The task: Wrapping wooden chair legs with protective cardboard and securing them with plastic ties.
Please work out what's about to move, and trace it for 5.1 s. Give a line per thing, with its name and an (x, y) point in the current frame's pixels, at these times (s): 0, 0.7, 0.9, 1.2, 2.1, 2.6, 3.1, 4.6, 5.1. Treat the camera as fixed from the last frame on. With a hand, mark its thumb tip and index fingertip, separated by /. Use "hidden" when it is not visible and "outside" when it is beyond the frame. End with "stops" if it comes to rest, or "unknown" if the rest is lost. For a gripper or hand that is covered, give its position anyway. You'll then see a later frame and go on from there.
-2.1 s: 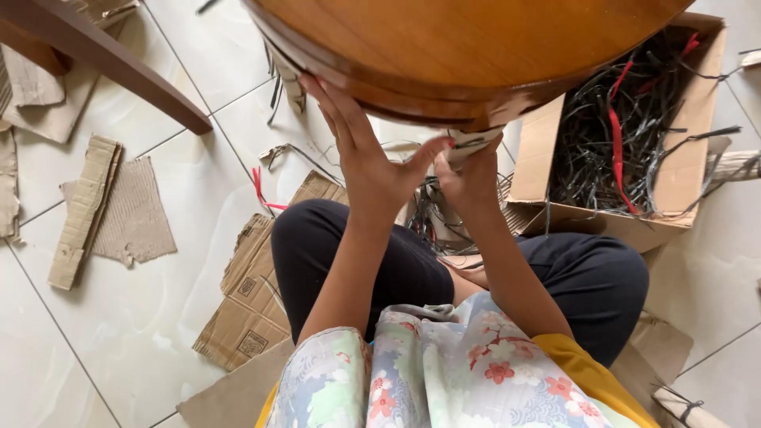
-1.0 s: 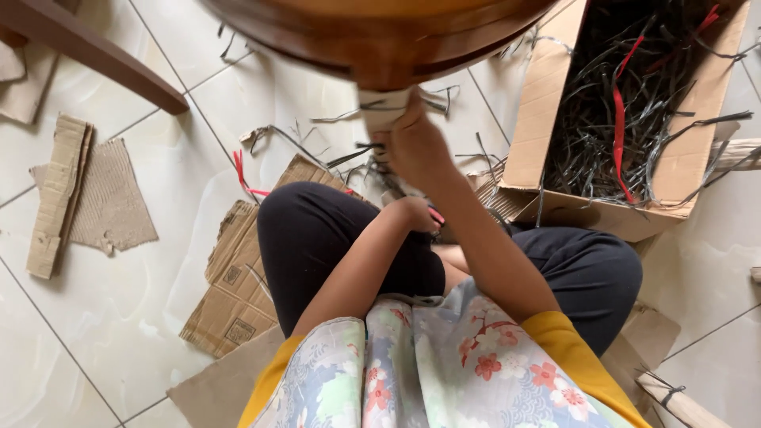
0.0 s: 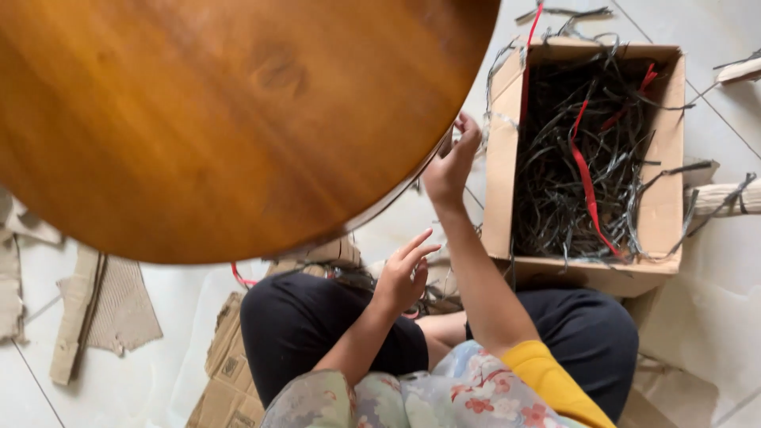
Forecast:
round-seat wooden chair: (238, 119) (247, 128) (273, 115) (298, 111) (333, 136) (359, 132) (372, 125) (295, 102) (295, 102)
red and black scissors: (382, 298) (372, 281) stops
left hand: (420, 261)/(439, 245) (431, 256)/(435, 227) (423, 289)/(414, 255) (428, 301)/(425, 267) (368, 292)/(307, 268) (332, 262)/(276, 236) (331, 234)/(268, 210) (465, 294)/(488, 291) (608, 352)/(636, 371)
right hand: (432, 135)/(458, 111) (437, 153)/(454, 122) (454, 161)/(475, 136) (462, 188)/(485, 169) (450, 200)/(478, 182) (436, 211)/(464, 193) (434, 221)/(460, 210) (511, 282)/(517, 261) (640, 338)/(647, 334)

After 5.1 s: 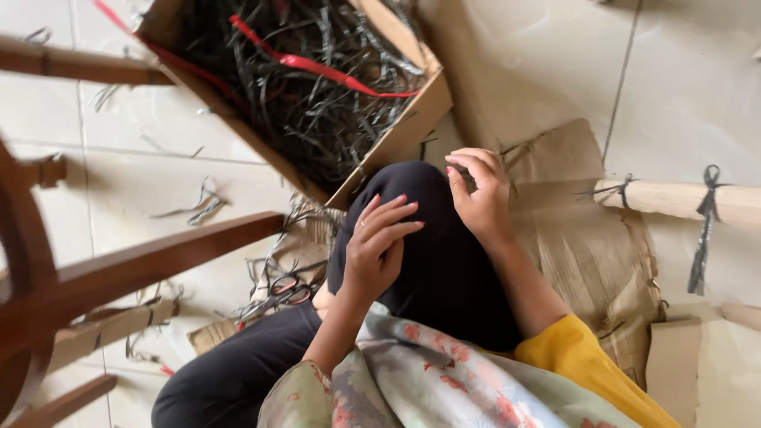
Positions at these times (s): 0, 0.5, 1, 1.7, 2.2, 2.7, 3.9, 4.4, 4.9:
curled cardboard strip: (458, 77) (454, 77) (448, 187) outside outside (176, 396) (252, 254) (216, 275) (234, 272)
left hand: (398, 226)/(424, 224) (449, 196)/(469, 187) (457, 233)/(429, 180) (253, 424)/outside outside outside (302, 305)/(278, 282) (287, 286)/(278, 281) (281, 284)/(265, 284)
right hand: (449, 165)/(448, 158) (476, 157)/(475, 128) (452, 262)/(426, 252) outside outside (169, 404)/(161, 368) (247, 326)/(199, 315) (198, 325)/(181, 315) (209, 301)/(211, 292)

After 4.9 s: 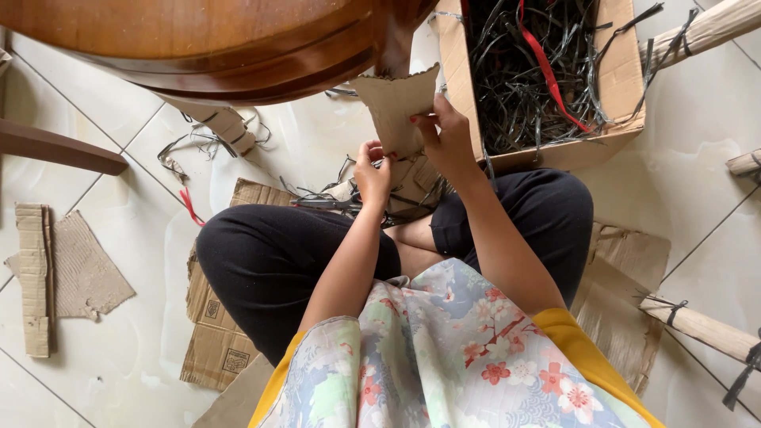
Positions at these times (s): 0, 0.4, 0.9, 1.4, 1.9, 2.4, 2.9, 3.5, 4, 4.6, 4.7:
curled cardboard strip: (398, 111) (405, 101) (388, 95) (397, 98) (394, 100) (397, 93) (402, 88) (402, 110) stops
black plastic tie: hidden hidden hidden hidden hidden hidden hidden (427, 162) (423, 155) (452, 141) (457, 121)
thin black plastic tie: hidden hidden hidden hidden hidden hidden hidden hidden hidden (419, 188) (443, 157)
left hand: (394, 156)/(381, 145) (389, 152)/(386, 141) (390, 151)/(387, 140) (388, 151)/(386, 143) (388, 146)/(386, 137) (389, 125)/(372, 109) (408, 118)/(385, 94) (410, 125)/(381, 108) stops
right hand: (414, 114)/(418, 108) (416, 105)/(422, 89) (398, 107)/(417, 72) (409, 112)/(430, 75) (409, 97)/(411, 77) (416, 102)/(410, 77) (410, 103)/(408, 79) (430, 190)/(440, 174) (428, 166)/(427, 156) (470, 134)/(478, 118) (472, 133)/(479, 107)

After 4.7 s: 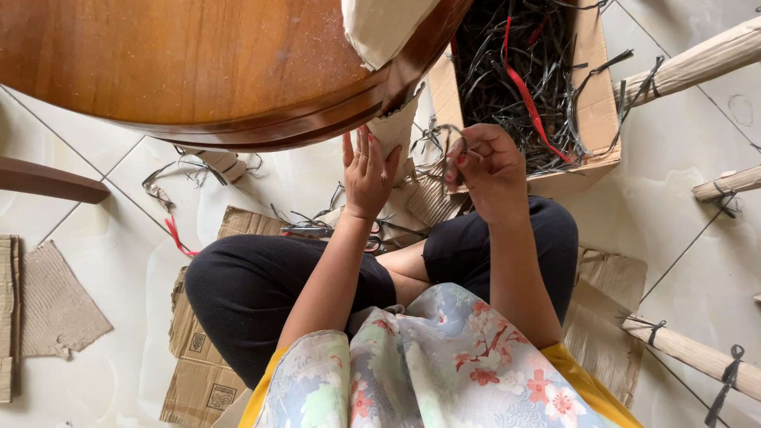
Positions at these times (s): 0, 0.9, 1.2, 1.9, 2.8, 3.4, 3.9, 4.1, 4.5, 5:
curled cardboard strip: (395, 131) (393, 128) (393, 126) (387, 132) (388, 130) (388, 135) (375, 146) (374, 146) (359, 152) (355, 151)
black plastic tie: (446, 145) (396, 176) (391, 174) (406, 174) (374, 181) (456, 118) (441, 98) (437, 89) (432, 105) (369, 160)
thin black plastic tie: (434, 178) (353, 225) (351, 222) (355, 225) (356, 225) (354, 225) (351, 221) (342, 212) (331, 218) (320, 247)
left hand: (400, 148)/(375, 132) (397, 154)/(377, 134) (380, 162)/(376, 130) (399, 150)/(372, 131) (386, 162)/(371, 131) (402, 151)/(373, 132) (364, 134)/(367, 128) (363, 130)/(376, 143) (352, 130)/(359, 125) (342, 148)/(347, 147)
right hand: (460, 156)/(466, 133) (380, 174)/(398, 195) (370, 175)/(386, 157) (417, 167)/(413, 159) (384, 171)/(380, 163) (436, 126)/(452, 136) (416, 117)/(422, 120) (415, 104)/(414, 102) (413, 108)/(407, 111) (338, 169)/(400, 144)

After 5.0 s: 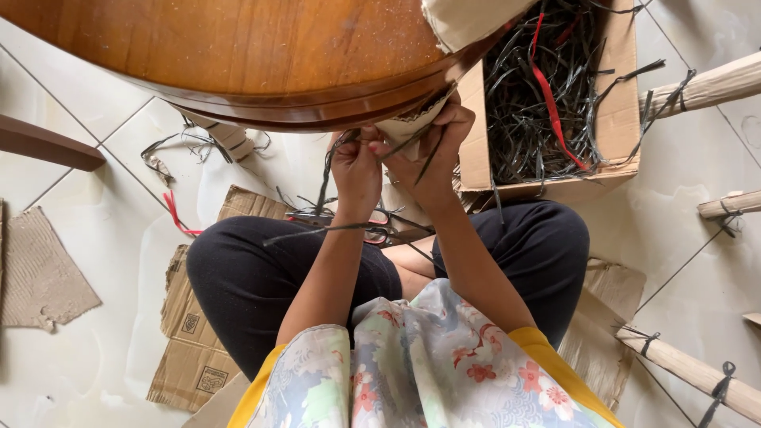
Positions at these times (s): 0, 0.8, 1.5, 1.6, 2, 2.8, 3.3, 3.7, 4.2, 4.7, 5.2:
curled cardboard strip: (407, 131) (418, 120) (428, 116) (428, 116) (428, 116) (428, 116) (437, 108) (438, 103) (440, 100) (444, 101) (435, 99)
black plastic tie: (398, 145) (408, 140) (441, 146) (452, 153) (456, 154) (453, 135) (461, 136) (461, 138) (466, 124) (469, 124) (457, 130)
thin black plastic tie: (345, 227) (418, 219) stops
left hand: (368, 129)/(374, 128) (413, 165)/(425, 163) (436, 137)/(453, 120) (437, 138)/(455, 114) (430, 139)/(445, 105) (400, 211)/(401, 180) (422, 127)/(441, 125) (435, 129)/(445, 123) (445, 122)/(455, 115) (451, 132)/(465, 115) (444, 131)/(452, 121)
right hand: (369, 149)/(437, 132) (437, 127)/(444, 121) (489, 139)/(470, 117) (472, 140)/(462, 114) (433, 145)/(443, 125) (473, 140)/(462, 145) (473, 139)/(463, 143) (504, 128)/(490, 105) (473, 129)/(457, 147) (465, 147)/(447, 153) (475, 132)/(472, 117)

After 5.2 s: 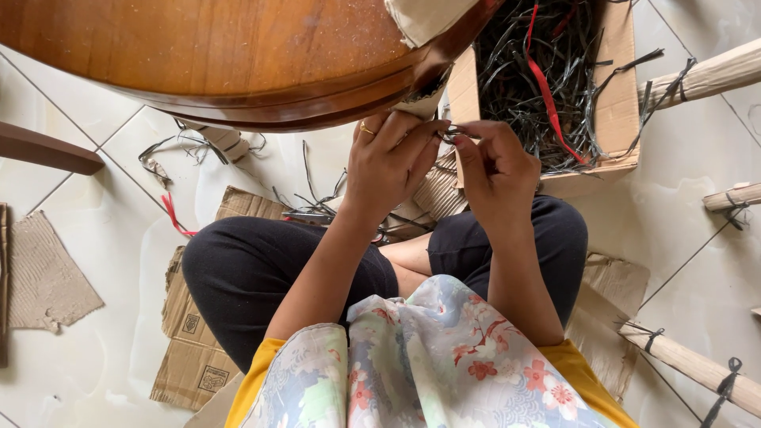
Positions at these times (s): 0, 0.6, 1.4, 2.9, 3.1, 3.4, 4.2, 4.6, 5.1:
curled cardboard strip: (419, 107) (418, 108) (422, 108) (409, 135) stops
black plastic tie: (446, 136) (452, 135) (439, 139) (421, 136) (413, 135) (403, 134) (403, 127) (399, 134) (419, 139)
left hand: (433, 137)/(441, 127) (421, 139)/(444, 128) (425, 136)/(442, 128) (393, 148)/(399, 151) (368, 143)/(378, 139) (371, 134)/(373, 128) (402, 141)/(381, 127) (412, 142)/(402, 140) (403, 138)/(401, 143)
right hand: (463, 137)/(459, 122) (461, 168)/(464, 165) (444, 135)/(443, 129) (471, 119)/(444, 145) (464, 140)/(440, 153) (424, 172)/(422, 178) (426, 147)/(427, 149) (420, 149)/(423, 151) (419, 187)/(423, 178)

